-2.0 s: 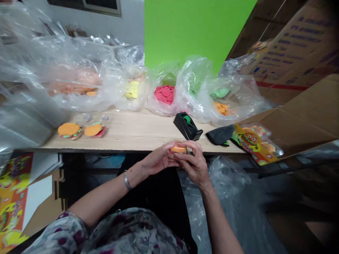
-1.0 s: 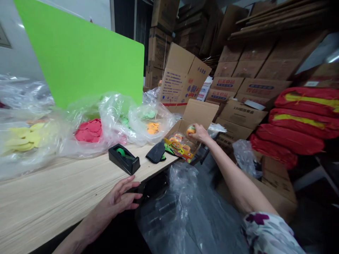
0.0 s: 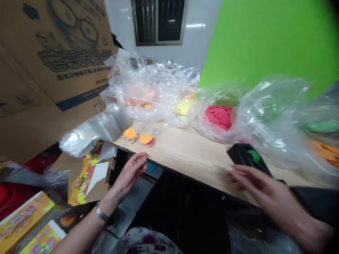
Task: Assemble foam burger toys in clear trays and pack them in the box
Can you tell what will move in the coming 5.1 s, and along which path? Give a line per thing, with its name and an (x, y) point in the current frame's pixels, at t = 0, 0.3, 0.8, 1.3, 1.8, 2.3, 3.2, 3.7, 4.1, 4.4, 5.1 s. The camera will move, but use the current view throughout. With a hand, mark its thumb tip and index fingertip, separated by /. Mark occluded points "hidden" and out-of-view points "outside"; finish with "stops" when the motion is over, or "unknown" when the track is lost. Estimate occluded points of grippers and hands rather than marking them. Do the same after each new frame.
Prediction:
foam burger in clear clamshell tray: (147, 140) (147, 140) (154, 151) (167, 178) (173, 183) (177, 185) (182, 184) (181, 182) (189, 202) (205, 232) (211, 249)
left hand: (147, 158)/(148, 155) (129, 155)/(130, 151) (136, 156)/(143, 155) (159, 161)/(172, 165) (165, 164)/(179, 171) (167, 164)/(186, 175) (176, 171)/(190, 176) (166, 159)/(189, 172) (191, 213)/(198, 189) (203, 239)/(201, 212) (208, 233)/(203, 231)
right hand: (188, 142)/(187, 143) (159, 139)/(159, 142) (160, 147)/(163, 151) (180, 169)/(179, 169) (179, 175)/(179, 176) (195, 161)/(202, 155) (200, 180)/(200, 167) (188, 195)/(188, 177) (202, 211)/(198, 193) (211, 219)/(211, 220) (222, 241)/(223, 244)

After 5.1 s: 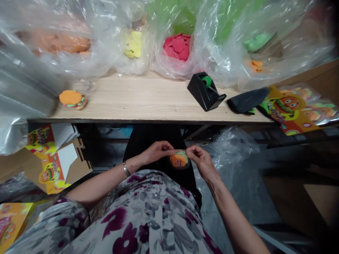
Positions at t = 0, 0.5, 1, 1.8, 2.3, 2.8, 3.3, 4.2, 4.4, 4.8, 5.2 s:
foam burger in clear clamshell tray: (179, 160) (178, 175) (179, 177) (178, 176) (179, 175) (178, 171) (177, 178) (178, 184) (179, 179) (180, 178) (181, 176)
left hand: (176, 152)/(174, 153) (178, 167)/(175, 168) (179, 172)/(179, 174) (175, 171)/(173, 171) (178, 165)/(176, 165) (180, 162)/(179, 160) (181, 170)/(178, 169) (180, 175)/(179, 176) (182, 164)/(181, 169) (182, 167)/(182, 168) (184, 163)/(181, 166)
right hand: (186, 152)/(187, 154) (186, 168)/(187, 170) (184, 173)/(185, 177) (187, 173)/(189, 175) (188, 168)/(191, 171) (187, 168)/(186, 166) (186, 175)/(186, 173) (182, 178)/(183, 178) (185, 172)/(185, 170) (185, 170)/(187, 169) (188, 168)/(189, 168)

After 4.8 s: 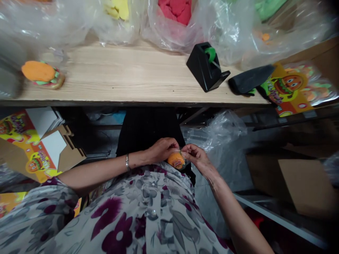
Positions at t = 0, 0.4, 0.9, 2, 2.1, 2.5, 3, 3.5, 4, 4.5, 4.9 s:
foam burger in clear clamshell tray: (176, 160) (177, 158) (178, 163) (178, 158) (179, 158) (179, 159) (179, 160) (179, 159) (177, 166) (181, 158) (176, 152)
left hand: (179, 150)/(178, 151) (181, 146)/(177, 149) (178, 152)/(176, 154) (177, 146)/(175, 150) (177, 146)/(176, 149) (176, 145)/(179, 148) (179, 146)/(180, 149) (181, 149)/(180, 150) (180, 157)/(178, 157) (183, 148)/(183, 145) (173, 140)/(173, 142)
right hand: (181, 153)/(183, 152) (184, 151)/(185, 151) (180, 151)/(182, 152) (184, 149)/(183, 149) (185, 149)/(184, 150) (185, 150)/(186, 151) (185, 151)/(187, 154) (187, 151)/(187, 153) (181, 158)/(183, 158) (191, 151)/(190, 151) (186, 149)/(187, 147)

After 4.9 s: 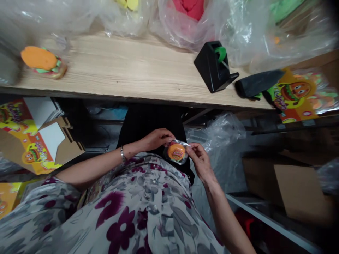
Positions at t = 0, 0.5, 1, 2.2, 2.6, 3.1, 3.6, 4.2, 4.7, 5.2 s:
foam burger in clear clamshell tray: (177, 152) (177, 157) (178, 157) (176, 165) (177, 164) (183, 160) (176, 163) (174, 163) (185, 148) (183, 160)
left hand: (175, 140)/(175, 142) (176, 146)/(176, 147) (178, 148)/(176, 149) (180, 154)/(178, 155) (181, 154)/(179, 154) (182, 150)/(180, 150) (181, 153)/(181, 156) (179, 154)/(177, 154) (184, 137)/(181, 138) (177, 154)/(173, 155)
right hand: (188, 149)/(188, 147) (186, 151)/(185, 151) (185, 153)/(184, 150) (183, 159)/(183, 159) (184, 158)/(184, 159) (192, 154)/(191, 152) (182, 155)/(184, 158) (181, 155)/(181, 157) (197, 144)/(196, 144) (192, 154)/(192, 155)

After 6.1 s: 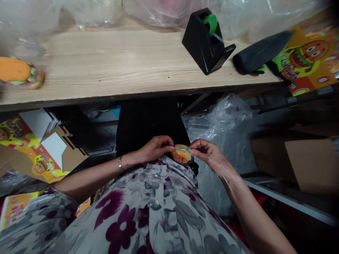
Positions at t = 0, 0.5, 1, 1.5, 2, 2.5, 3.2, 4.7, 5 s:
foam burger in clear clamshell tray: (182, 155) (181, 159) (181, 155) (184, 157) (176, 137) (174, 138) (174, 148) (177, 147) (181, 129)
left hand: (175, 148)/(174, 150) (175, 151)/(172, 153) (177, 147)/(172, 150) (178, 145)/(175, 147) (175, 121)/(170, 130) (178, 127)/(174, 128) (171, 137)/(169, 140) (177, 135)/(172, 138) (179, 115)/(176, 115)
right hand: (190, 150)/(192, 149) (189, 152)/(191, 153) (190, 149)/(191, 150) (196, 148)/(198, 149) (187, 132)/(188, 134) (185, 133)/(185, 131) (182, 140)/(181, 138) (186, 141)/(186, 144) (192, 128)/(192, 131)

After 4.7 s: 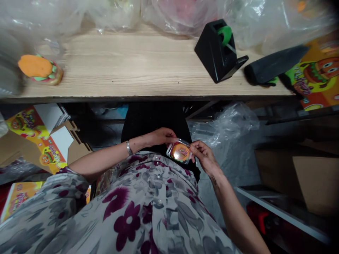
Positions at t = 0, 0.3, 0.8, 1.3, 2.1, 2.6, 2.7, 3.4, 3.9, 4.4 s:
foam burger in clear clamshell tray: (181, 152) (186, 134) (184, 133) (189, 123) (187, 128) (186, 125) (188, 124) (192, 123) (179, 135) (190, 137)
left hand: (182, 139)/(176, 142) (186, 120)/(183, 119) (186, 145)/(196, 131) (189, 124)/(190, 113) (191, 129)/(192, 128) (190, 128)/(194, 116) (184, 125)/(192, 115) (184, 125)/(194, 116) (182, 139)/(182, 119) (191, 141)/(195, 127)
right hand: (190, 146)/(190, 149) (198, 134)/(197, 137) (195, 131)/(195, 136) (204, 124)/(199, 126) (198, 134)/(191, 128) (199, 131)/(194, 126) (201, 130)/(197, 125) (200, 133)/(197, 126) (195, 140)/(194, 131) (199, 136)/(201, 135)

